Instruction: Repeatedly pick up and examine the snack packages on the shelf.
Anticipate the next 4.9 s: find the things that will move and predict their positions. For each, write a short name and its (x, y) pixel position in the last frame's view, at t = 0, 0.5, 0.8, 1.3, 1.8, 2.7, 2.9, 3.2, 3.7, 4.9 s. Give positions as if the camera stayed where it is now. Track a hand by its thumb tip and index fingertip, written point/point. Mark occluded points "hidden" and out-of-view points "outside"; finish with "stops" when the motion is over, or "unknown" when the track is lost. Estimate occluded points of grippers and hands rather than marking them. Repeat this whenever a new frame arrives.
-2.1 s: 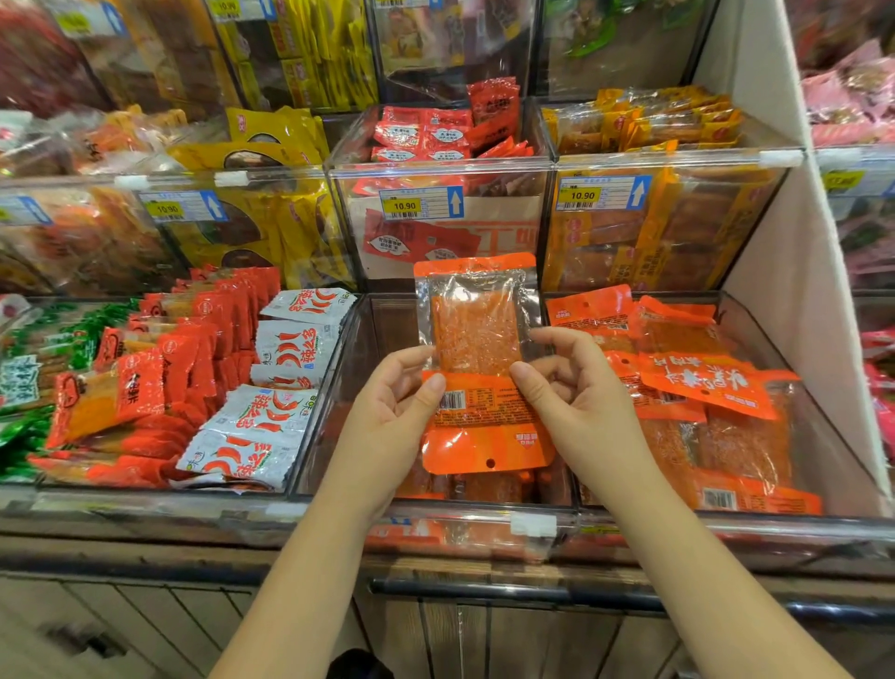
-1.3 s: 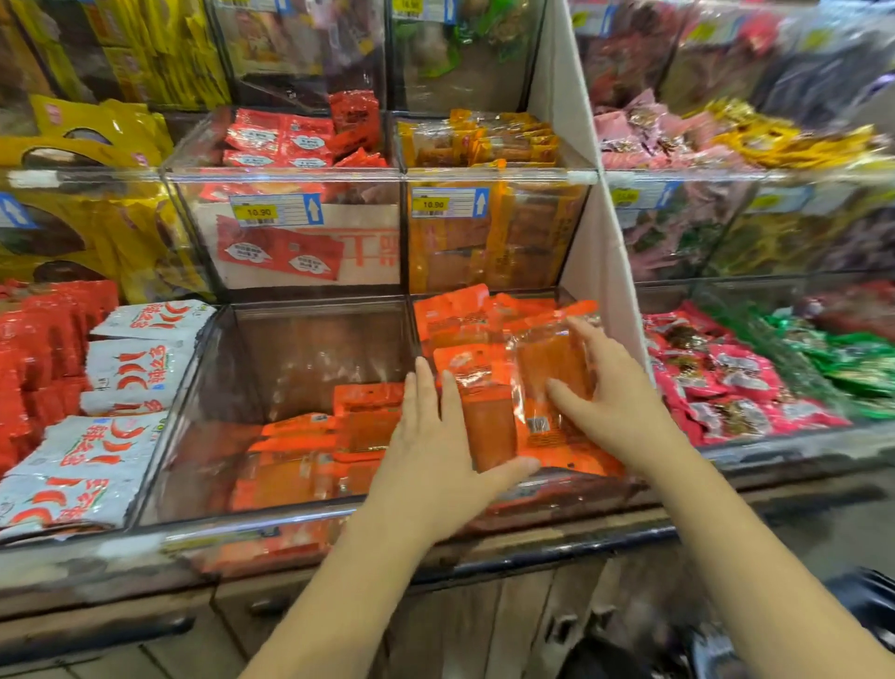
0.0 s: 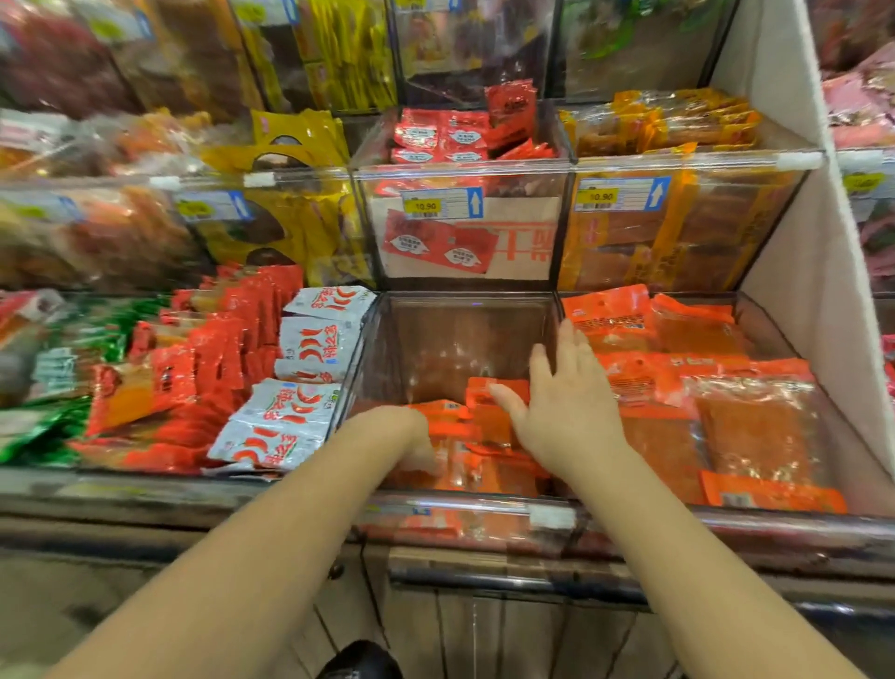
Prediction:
orange snack packet: (436, 451) (440, 440) (464, 391) (499, 363) (494, 353) (487, 355) (492, 355) (492, 353) (492, 364) (669, 424)
left hand: (442, 472)/(411, 450) (435, 465)/(394, 397) (470, 384)/(409, 325) (465, 383)/(460, 373) (459, 378)/(454, 373) (461, 377)/(470, 353) (449, 368)/(461, 350) (450, 370)/(461, 351) (450, 370)/(460, 353) (698, 514)/(586, 371)
right hand: (495, 379)/(540, 338) (507, 380)/(530, 355) (508, 365)/(513, 333) (537, 356)/(521, 347) (526, 366)/(519, 345) (520, 371)/(525, 339) (522, 372)/(526, 351) (532, 365)/(528, 362) (542, 360)/(531, 356) (648, 459)/(661, 375)

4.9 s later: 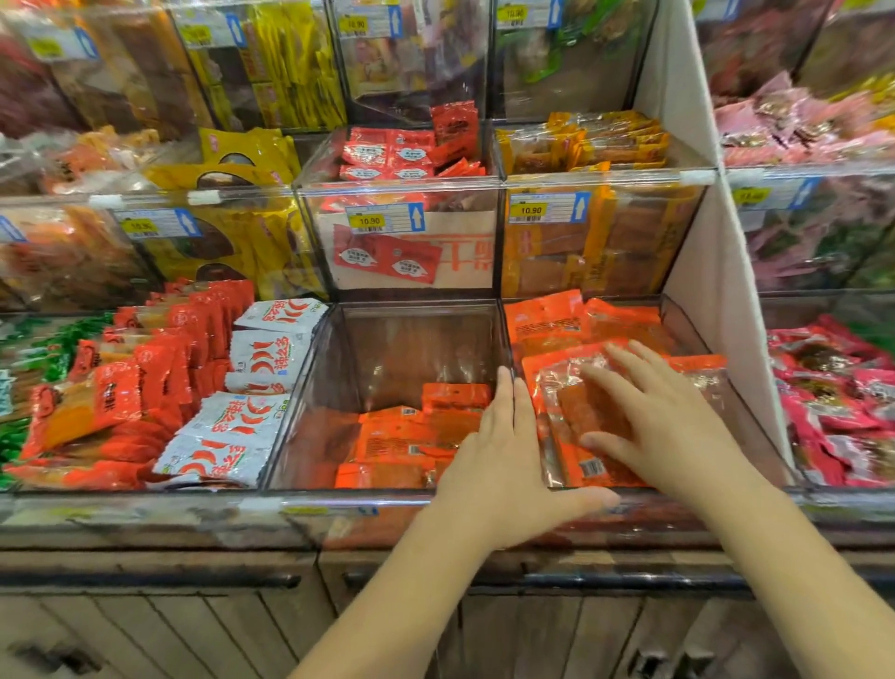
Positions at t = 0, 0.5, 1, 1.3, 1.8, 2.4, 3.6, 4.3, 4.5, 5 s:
orange snack packet: (389, 448) (389, 448) (389, 452) (371, 409) (419, 358) (418, 353) (407, 348) (417, 363) (428, 368) (571, 326)
left hand: (615, 497)/(520, 371) (417, 436)/(398, 421) (395, 479)/(366, 468) (395, 400)/(372, 382) (409, 379)/(421, 376) (398, 374)/(419, 367) (371, 357)/(400, 347) (400, 376)/(405, 359) (406, 379)/(413, 368) (602, 470)/(509, 366)
right hand: (582, 450)/(592, 372) (486, 387)/(500, 342) (450, 388)/(463, 349) (460, 359)/(460, 336) (456, 361)/(450, 367) (459, 361)/(444, 359) (458, 370)/(455, 356) (419, 398)/(437, 327) (433, 394)/(450, 327) (557, 338)/(579, 310)

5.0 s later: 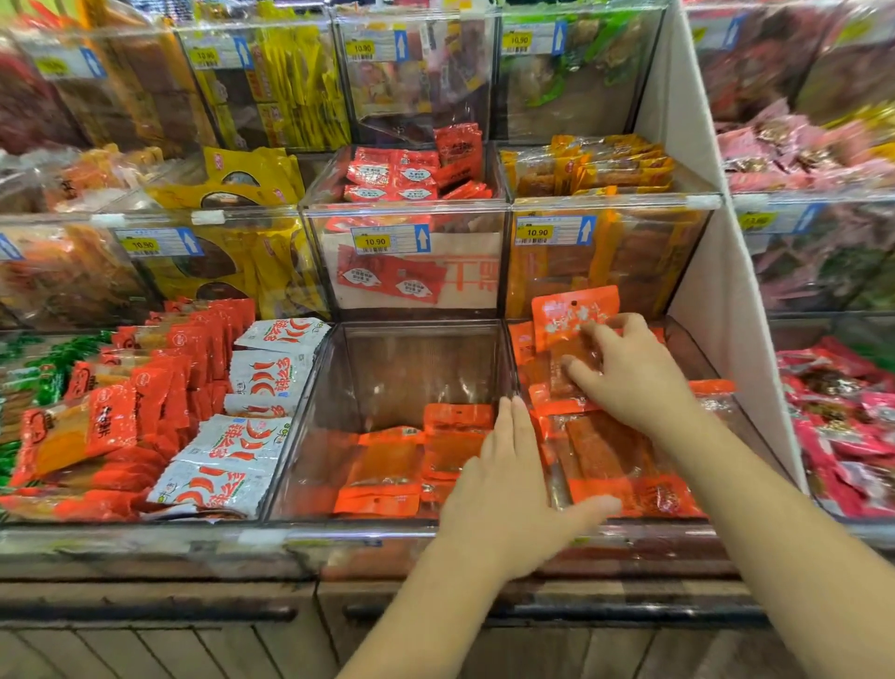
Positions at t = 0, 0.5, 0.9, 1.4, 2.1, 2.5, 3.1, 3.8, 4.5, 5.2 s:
orange snack packet: (580, 350) (564, 363) stops
orange snack packet: (385, 466) (385, 466) (382, 470) (395, 459) (451, 369) (433, 390) (429, 388) (416, 397) (423, 386) (446, 399)
left hand: (618, 501)/(519, 391) (615, 513)/(527, 398) (402, 456)/(388, 451) (416, 472)/(367, 428) (442, 409)/(415, 406) (398, 410)/(402, 399) (396, 406)/(399, 393) (428, 416)/(429, 392) (390, 405)/(402, 386) (416, 417)/(420, 395)
right hand: (566, 362)/(586, 332) (575, 364)/(580, 358) (466, 407)/(480, 367) (469, 414)/(482, 386) (470, 382)/(465, 362) (476, 387)/(459, 381) (469, 396)/(455, 381) (462, 400)/(439, 391) (469, 406)/(463, 394) (457, 409)/(459, 350)

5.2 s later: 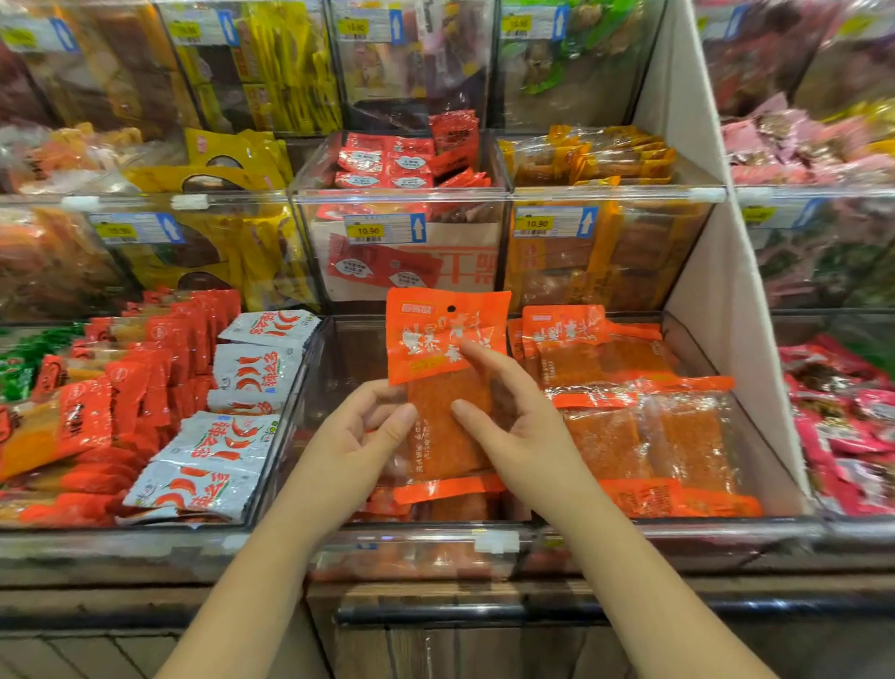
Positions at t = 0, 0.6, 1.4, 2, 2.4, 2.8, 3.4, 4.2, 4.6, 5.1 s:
orange snack packet: (447, 395) (648, 350) stops
orange snack packet: (458, 438) (458, 438) (458, 438) (455, 437) (434, 430) (430, 374) (432, 372) (418, 385) (427, 378) (426, 383)
left hand: (415, 414)/(419, 390) (643, 501)/(541, 387) (458, 419)/(469, 422) (453, 455)/(423, 454) (402, 431)/(397, 422) (402, 418)/(393, 383) (390, 404)/(405, 393) (400, 415)/(416, 383) (381, 409)/(403, 383) (389, 406)/(404, 379)
right hand: (458, 405)/(461, 343) (612, 353)/(650, 338) (510, 381)/(505, 355) (483, 406)/(488, 360) (489, 399)/(488, 367) (469, 372)/(472, 352) (481, 379)/(459, 377) (466, 397)/(470, 361) (467, 404)/(467, 393) (467, 401)/(476, 356)

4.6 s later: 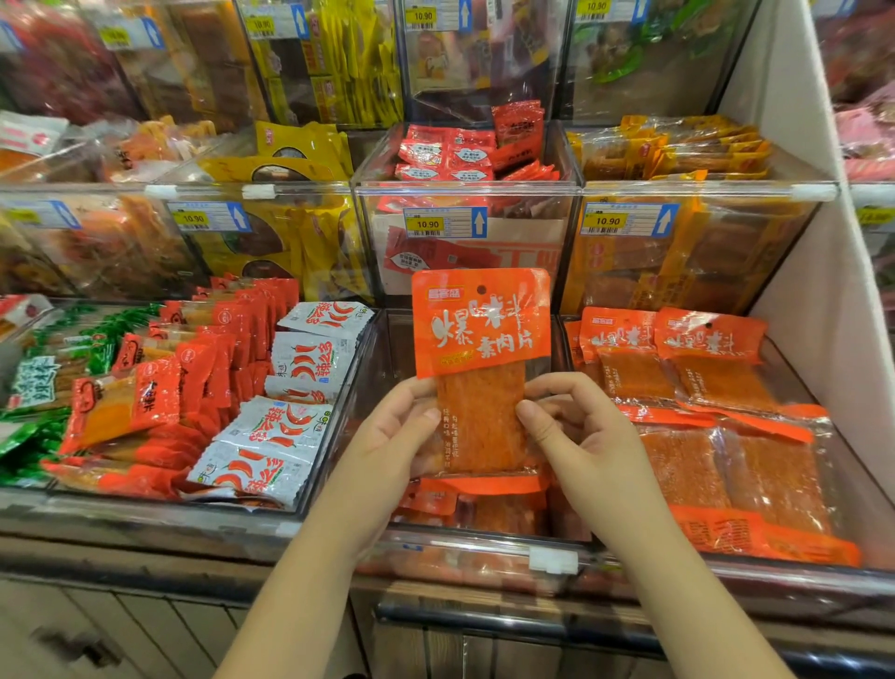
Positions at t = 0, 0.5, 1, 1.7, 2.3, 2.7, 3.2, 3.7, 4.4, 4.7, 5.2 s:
orange snack packet: (482, 381) (482, 386) (598, 355) (662, 359) (654, 347) (653, 367) stops
orange snack packet: hidden hidden (510, 450) (510, 450) (510, 450) (500, 443) (495, 445) (476, 399) (488, 369) (487, 366) (504, 362)
left hand: (432, 409)/(456, 384) (441, 407)/(457, 380) (469, 424)/(470, 402) (705, 542)/(598, 391) (549, 456)/(554, 440) (509, 470)/(476, 462) (495, 466)/(480, 450) (457, 369)/(457, 364) (456, 416)/(454, 393) (452, 417)/(454, 388) (477, 426)/(458, 364)
right hand: (523, 411)/(524, 399) (524, 408)/(535, 361) (613, 365)/(610, 315) (658, 361)/(665, 363) (614, 371)/(610, 362) (550, 421)/(558, 359) (545, 421)/(548, 370) (516, 394)/(509, 382) (540, 393)/(530, 376) (533, 401)/(530, 370) (526, 398)/(522, 372)

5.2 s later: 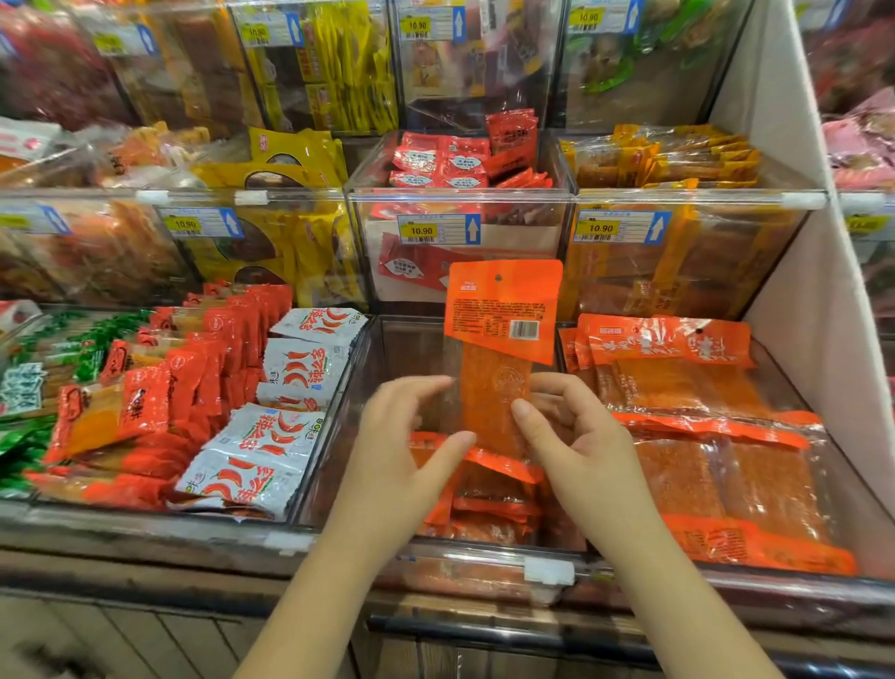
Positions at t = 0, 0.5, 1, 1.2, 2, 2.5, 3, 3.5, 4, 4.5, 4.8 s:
orange snack packet: (496, 370) (464, 380) (469, 379) (469, 390) (717, 371) (713, 375) (721, 379) stops
orange snack packet: (443, 475) (443, 475) (443, 475) (443, 475) (443, 475) (443, 475) (417, 484) (428, 476) (453, 391) (509, 398) (510, 403)
left hand: (470, 435)/(451, 372) (447, 423)/(460, 388) (438, 413)/(448, 381) (445, 412)/(446, 383) (691, 531)/(590, 400) (696, 545)/(600, 405) (435, 468)/(415, 458) (444, 485)/(405, 450) (476, 415)/(434, 380) (463, 414)/(468, 400) (457, 408)/(467, 399)
right hand: (519, 406)/(515, 380) (514, 415)/(520, 374) (514, 424)/(517, 390) (508, 418)/(527, 357) (692, 359)/(725, 366) (710, 366)/(704, 371) (512, 424)/(534, 378) (515, 428)/(526, 394) (542, 384)/(542, 355) (559, 389)/(536, 392) (549, 398)/(527, 397)

